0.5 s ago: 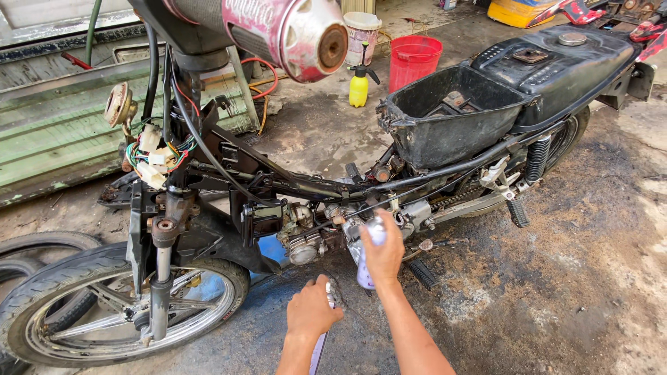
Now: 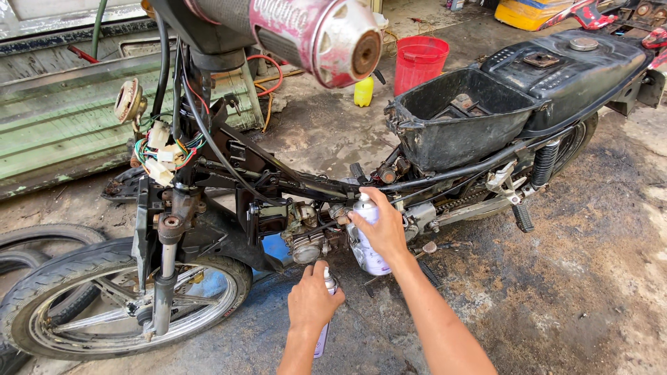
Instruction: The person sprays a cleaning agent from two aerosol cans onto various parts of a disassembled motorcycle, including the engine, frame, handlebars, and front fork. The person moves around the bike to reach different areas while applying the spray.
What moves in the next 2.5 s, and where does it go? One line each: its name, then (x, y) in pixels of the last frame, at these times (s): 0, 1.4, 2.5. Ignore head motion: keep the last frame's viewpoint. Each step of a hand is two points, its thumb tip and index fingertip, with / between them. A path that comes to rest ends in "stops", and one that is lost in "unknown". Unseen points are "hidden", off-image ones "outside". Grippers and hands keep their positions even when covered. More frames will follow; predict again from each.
lavender aerosol spray can: (370, 237) (399, 270) (397, 334)
lavender aerosol spray can: (323, 316) (357, 341) hidden
left hand: (339, 289)/(325, 269) (400, 320)/(366, 274) (394, 308)/(388, 289)
right hand: (350, 213)/(361, 190) (381, 240)/(392, 214) (381, 302)/(395, 270)

